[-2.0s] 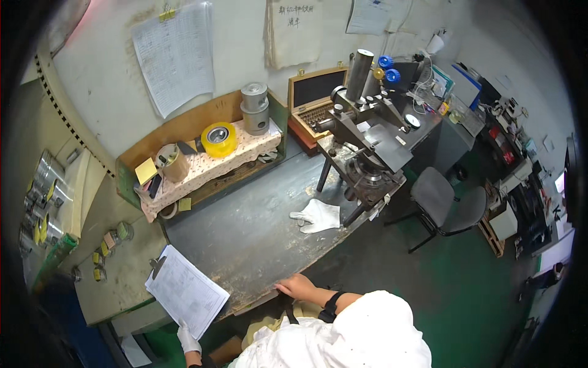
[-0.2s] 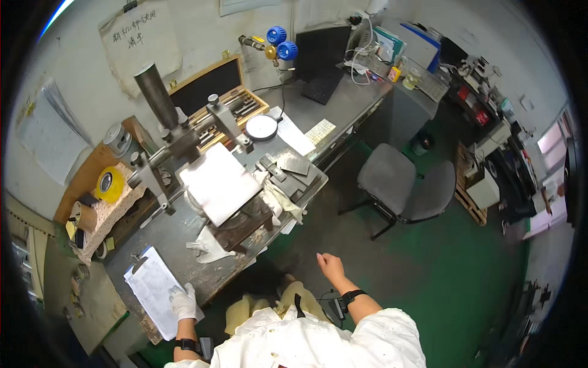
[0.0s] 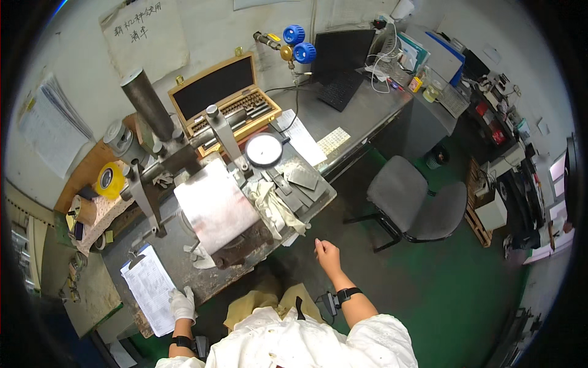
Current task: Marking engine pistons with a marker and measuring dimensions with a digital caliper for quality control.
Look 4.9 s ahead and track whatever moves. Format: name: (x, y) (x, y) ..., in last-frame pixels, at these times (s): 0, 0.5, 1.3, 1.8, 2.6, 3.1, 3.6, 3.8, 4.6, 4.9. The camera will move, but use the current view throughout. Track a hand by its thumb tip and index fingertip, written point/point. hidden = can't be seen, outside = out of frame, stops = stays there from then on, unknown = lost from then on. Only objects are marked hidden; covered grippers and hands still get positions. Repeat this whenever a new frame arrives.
wooden pin gauge box: (223, 106) (223, 106) (225, 107) (227, 118) (218, 135) stops
left hand: (187, 289)/(174, 291) (187, 290)/(174, 296) (246, 332)/(235, 340) (250, 308)/(232, 315) (256, 339)/(247, 345) outside outside outside (132, 304)/(122, 300) (137, 294)/(125, 291)
right hand: (317, 241)/(317, 251) (320, 145)/(322, 157) (230, 83)/(219, 70) (250, 121)/(247, 116) (354, 278)/(299, 279) (205, 277)/(191, 266) (187, 265)/(169, 253) (188, 266)/(172, 256) (102, 365)/(93, 351) (139, 280)/(141, 275)

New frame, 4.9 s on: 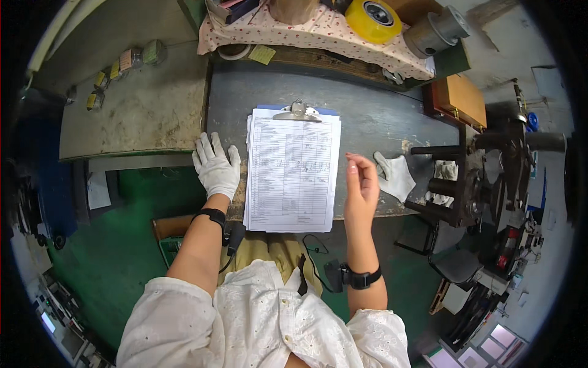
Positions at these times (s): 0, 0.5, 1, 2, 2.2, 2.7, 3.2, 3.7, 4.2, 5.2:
right hand: (351, 168)/(349, 160) (305, 153)/(308, 138) (306, 154)/(308, 141) (275, 232)/(274, 214) (279, 236)/(274, 221) (296, 227)/(287, 218) (285, 232)/(285, 215) (286, 221)/(283, 206) (288, 212)/(285, 198) (284, 205)/(280, 192)

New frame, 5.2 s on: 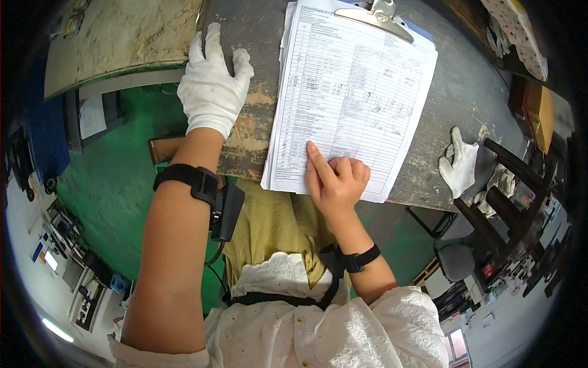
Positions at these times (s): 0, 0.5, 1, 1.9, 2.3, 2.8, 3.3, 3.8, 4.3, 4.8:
right hand: (313, 162)/(312, 144) (316, 159)/(321, 137) (316, 159)/(322, 137) (313, 156)/(320, 134) (322, 151)/(326, 128) (341, 143)/(342, 120) (342, 142)/(347, 118) (340, 141)/(346, 116) (339, 140)/(344, 115) (339, 139)/(350, 113)

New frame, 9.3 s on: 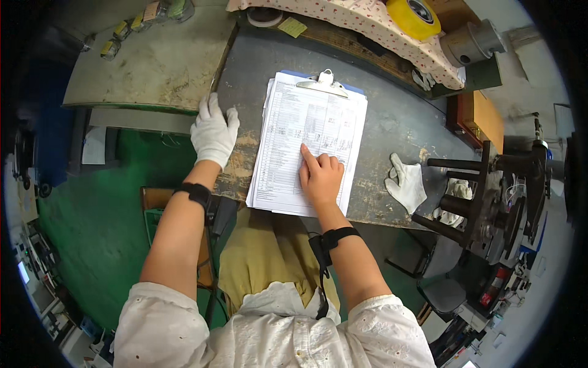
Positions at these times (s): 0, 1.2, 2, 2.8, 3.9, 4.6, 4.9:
grey cabinet door with label: hidden (137, 130) (137, 130) (139, 133) (125, 147) (124, 153) (121, 141)
grey cabinet door with keys: hidden (199, 138) (199, 138) (218, 161) (204, 137) (189, 130) (197, 115)
left hand: (232, 111)/(212, 94) (202, 200)/(190, 183) (171, 210)/(171, 209) (154, 133)/(146, 135) (137, 172)/(130, 164) (131, 174)/(131, 178) (130, 174)/(127, 177)
right hand: (308, 163)/(304, 147) (341, 154)/(342, 136) (179, 156)/(181, 144) (199, 172)/(198, 158) (203, 155)/(201, 145) (183, 138)/(181, 126) (186, 137)/(185, 129)

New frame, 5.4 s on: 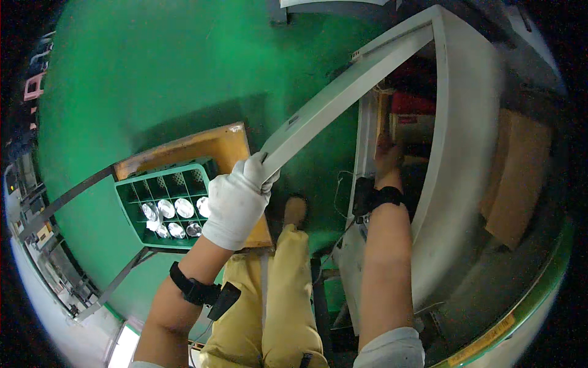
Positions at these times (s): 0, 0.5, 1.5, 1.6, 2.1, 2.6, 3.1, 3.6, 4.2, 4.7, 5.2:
grey cabinet door with label: (345, 92) (340, 95) (339, 96) (345, 94) (346, 108) (346, 80) stops
long wooden caliper case: (412, 128) (413, 174) (384, 264) (407, 242) (353, 320) hidden hidden hidden outside outside outside
left hand: (265, 175)/(257, 161) (281, 177)/(270, 162) (279, 191)/(268, 175) (280, 194)/(269, 177) (290, 205)/(268, 185) outside outside outside outside outside outside
right hand: (388, 137)/(387, 136) (369, 173)/(366, 166) (356, 209)/(349, 203) (364, 196)/(358, 191) (316, 281)/(310, 270) outside outside outside outside outside outside

